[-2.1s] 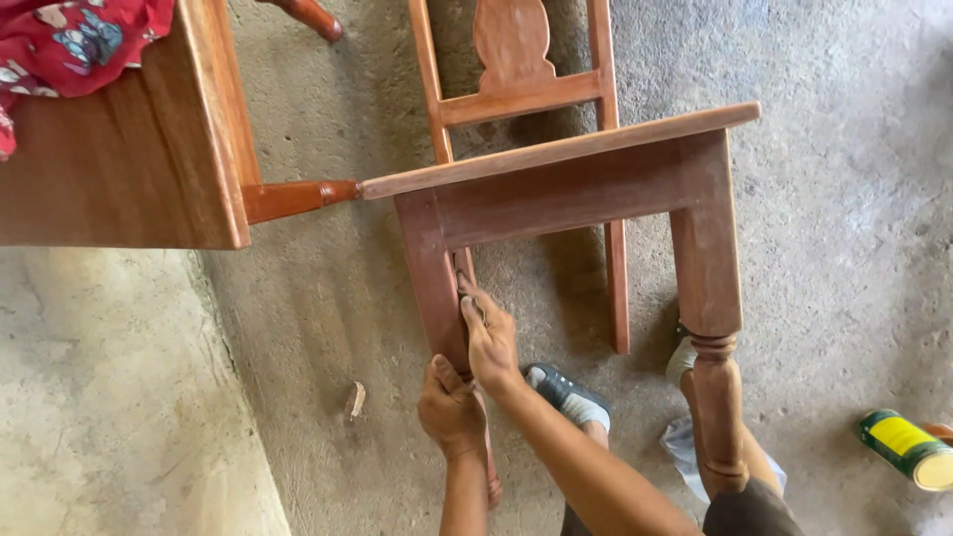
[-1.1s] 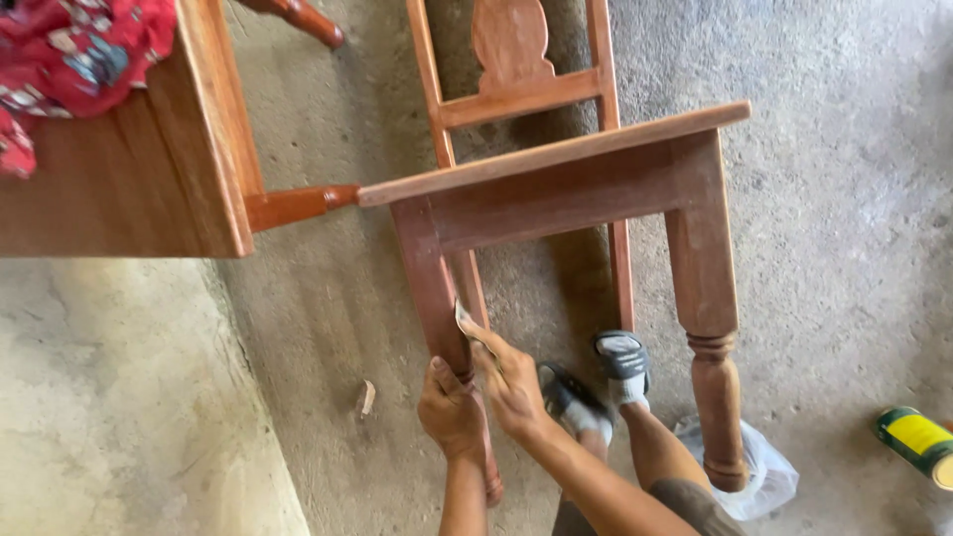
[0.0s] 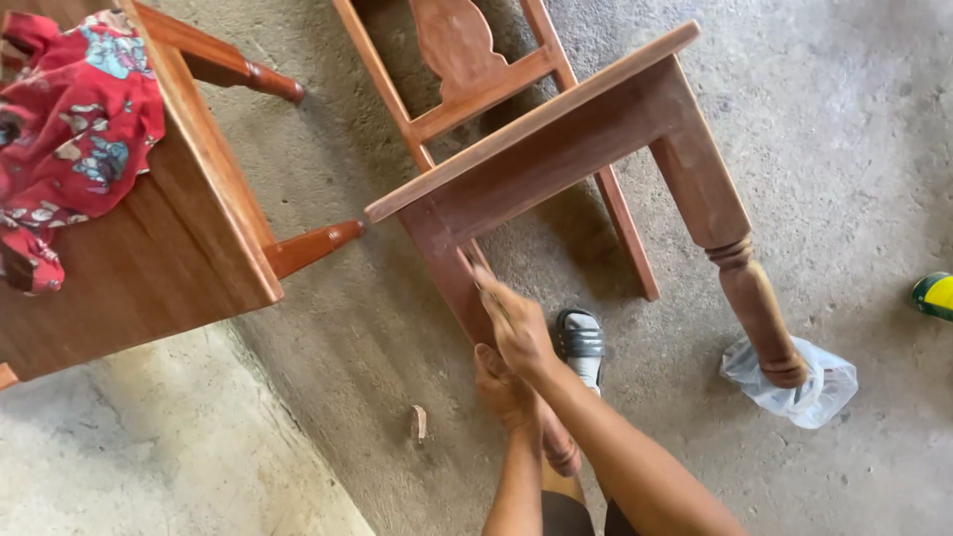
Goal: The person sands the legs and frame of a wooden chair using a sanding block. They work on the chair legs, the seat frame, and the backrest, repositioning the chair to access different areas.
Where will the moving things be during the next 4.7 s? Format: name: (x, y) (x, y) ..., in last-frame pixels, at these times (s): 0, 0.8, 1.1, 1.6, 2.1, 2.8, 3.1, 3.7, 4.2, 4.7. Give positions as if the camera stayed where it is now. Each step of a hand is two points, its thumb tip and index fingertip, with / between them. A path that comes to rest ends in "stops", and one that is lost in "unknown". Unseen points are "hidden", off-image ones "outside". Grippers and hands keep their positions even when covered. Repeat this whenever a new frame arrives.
small sanding block: (469, 265) (482, 269) (493, 281) (476, 260) (499, 292) (515, 276) (473, 249) stops
left hand: (488, 347)/(505, 349) (484, 348)/(506, 352) (481, 346)/(505, 348) (482, 346)/(500, 348) (486, 347)/(508, 356) (478, 344)/(446, 333) (412, 142)/(379, 97) (496, 139)/(465, 99) (495, 140)/(465, 87) (495, 141)/(462, 82)
right hand: (487, 298)/(480, 272) (484, 282)/(478, 265) (499, 301)/(490, 280) (482, 274)/(477, 257) (509, 311)/(501, 292) (519, 283)/(516, 265) (470, 253)/(503, 237) (467, 254)/(498, 232) (466, 253)/(492, 244) (471, 245)/(490, 242)

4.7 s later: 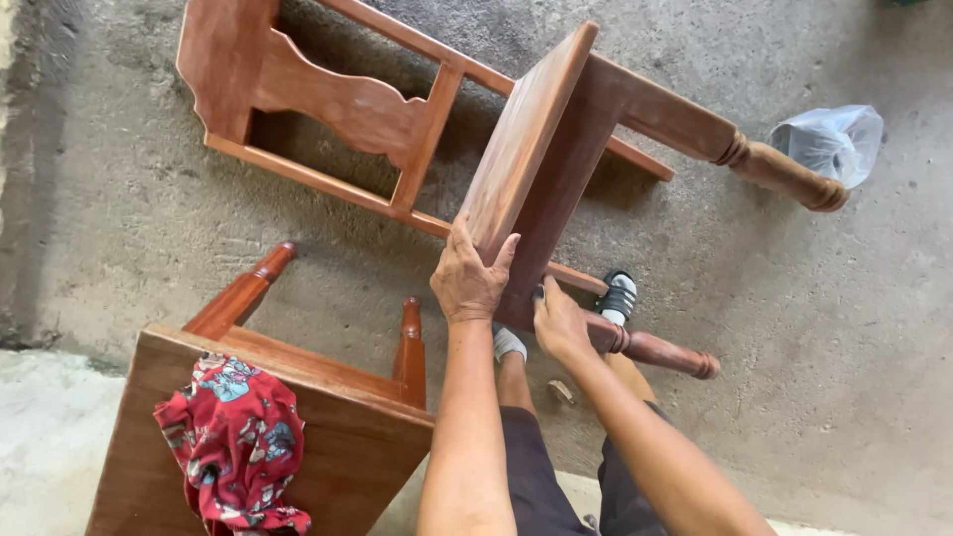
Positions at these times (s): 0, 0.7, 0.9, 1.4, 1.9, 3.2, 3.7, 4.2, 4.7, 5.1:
small sanding block: (539, 293) (537, 295) (537, 288) (576, 303) (617, 317) (631, 316) (550, 296) (546, 292) (547, 287) (591, 297)
right hand: (538, 297)/(545, 278) (539, 305)/(541, 278) (537, 293)/(539, 282) (597, 332)/(586, 302) (625, 332)/(626, 309) (650, 327)/(630, 312) (568, 316)/(553, 304) (561, 308)/(549, 300) (556, 305)/(545, 302) (600, 311)/(583, 299)

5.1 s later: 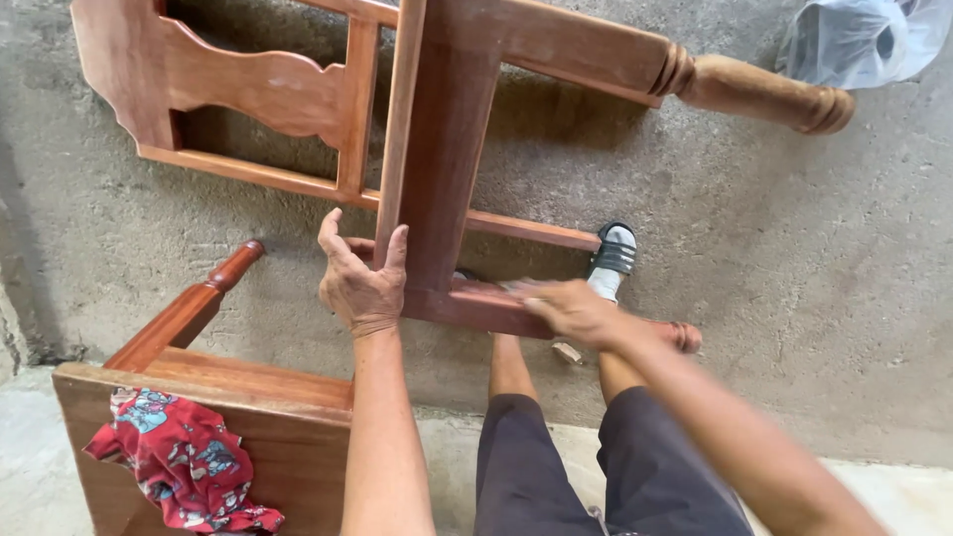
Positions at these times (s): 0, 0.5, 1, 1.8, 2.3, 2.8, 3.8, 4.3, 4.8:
small sanding block: (520, 289) (473, 284) (701, 343) (609, 315) (590, 311) (599, 304) (647, 331) (631, 324) (713, 332)
left hand: (408, 230)/(334, 216) (409, 235)/(338, 222) (437, 251)/(390, 230) (536, 342)/(534, 303) (541, 342)/(540, 302) (536, 345)/(536, 304) (546, 350)/(547, 306) (605, 360)/(605, 267) (597, 359)/(611, 268)
right hand: (527, 305)/(515, 291) (466, 308)/(463, 300) (715, 378)/(692, 347) (594, 343)/(597, 317) (582, 320)/(581, 316) (585, 335)/(583, 306) (661, 373)/(643, 349) (634, 345)/(624, 323) (714, 364)/(704, 331)

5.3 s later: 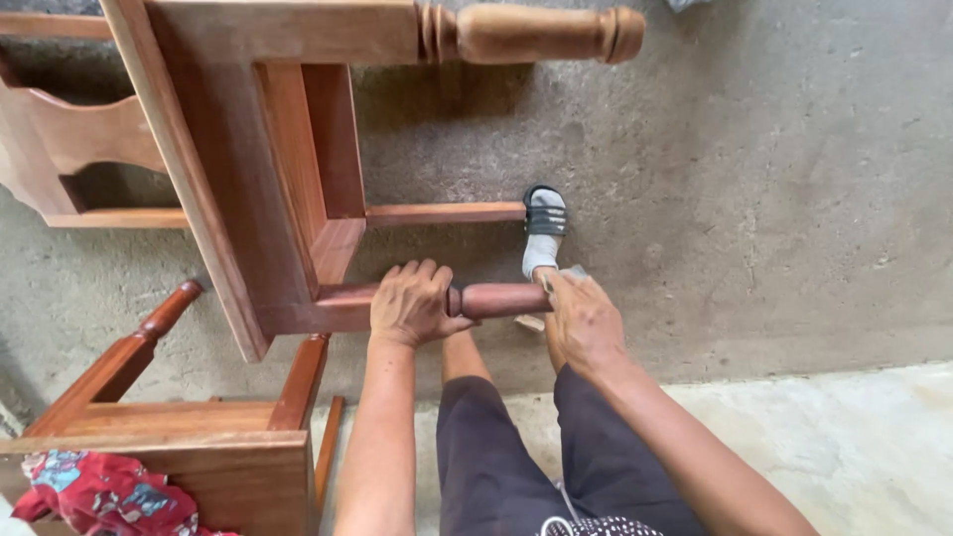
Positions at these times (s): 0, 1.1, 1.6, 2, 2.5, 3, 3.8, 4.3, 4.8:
small sanding block: (563, 280) (561, 282) (573, 282) (579, 285) (562, 281) (554, 281) (540, 284) (670, 132) (553, 11)
left hand: (473, 326)/(440, 291) (471, 328)/(439, 289) (472, 325)/(441, 287) (471, 326)/(441, 289) (469, 324)/(439, 285) (465, 316)/(441, 269) (468, 326)/(440, 268) (461, 329)/(434, 282) (476, 281)/(429, 324)
right hand: (556, 299)/(545, 276) (556, 308)/(552, 280) (584, 296)/(577, 273) (582, 311)/(578, 283) (557, 295)/(546, 284) (556, 288)/(545, 285) (541, 293)/(526, 284) (665, 154)/(653, 129) (592, 59)/(554, 47)

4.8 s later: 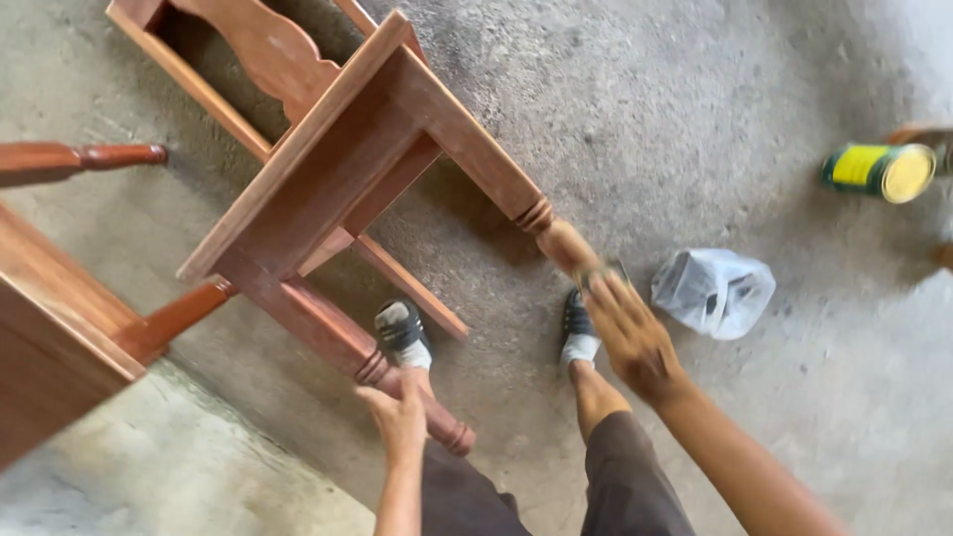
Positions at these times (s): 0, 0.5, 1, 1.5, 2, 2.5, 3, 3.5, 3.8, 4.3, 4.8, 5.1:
small sanding block: (605, 278) (598, 292) (568, 262) (541, 251) (532, 226) (547, 239) (554, 258) (576, 280) (618, 300) (580, 259) (551, 231) (579, 259)
left hand: (411, 371)/(347, 371) (407, 357)/(397, 375) (408, 359)/(392, 378) (404, 356)/(386, 371) stops
right hand: (603, 319)/(591, 296) (615, 324)/(590, 309) (596, 296)/(568, 284) (563, 286)/(531, 270) (555, 260)/(529, 249) (566, 274)/(542, 260) (575, 292)/(548, 278) (595, 312)/(569, 301) (631, 338)/(616, 315) (595, 284)/(578, 264) (568, 274)/(557, 247) (592, 289)/(579, 271)

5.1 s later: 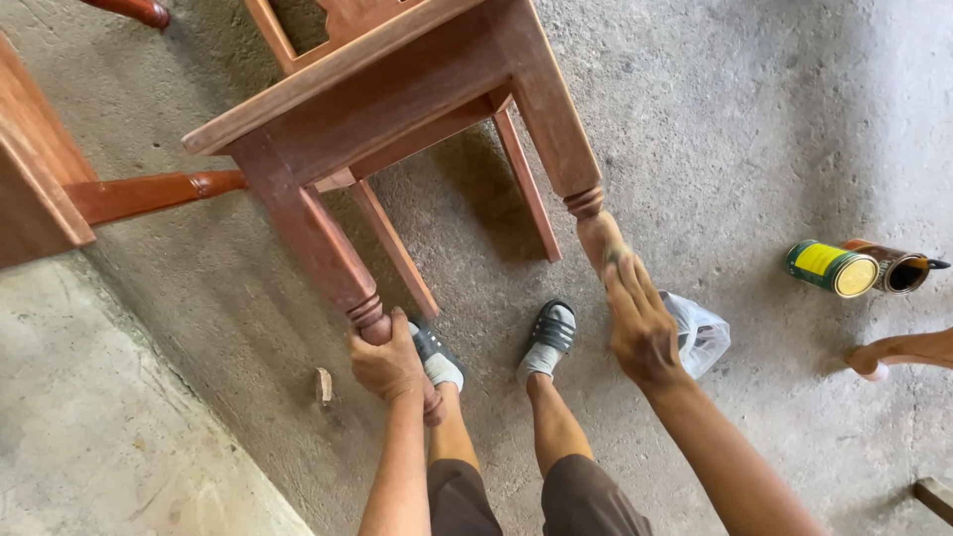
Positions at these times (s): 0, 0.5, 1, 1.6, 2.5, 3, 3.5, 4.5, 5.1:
small sanding block: (616, 259) (666, 263) (569, 162) (536, 82) (531, 71) (522, 45) (515, 30) (627, 239) (601, 166)
right hand: (620, 291)/(614, 270) (675, 276)/(663, 254) (574, 183)/(554, 168) (547, 119)/(534, 94) (535, 107)/(529, 97) (524, 78)/(513, 57) (517, 62)/(506, 60) (640, 266)/(637, 238) (613, 173)/(591, 161)

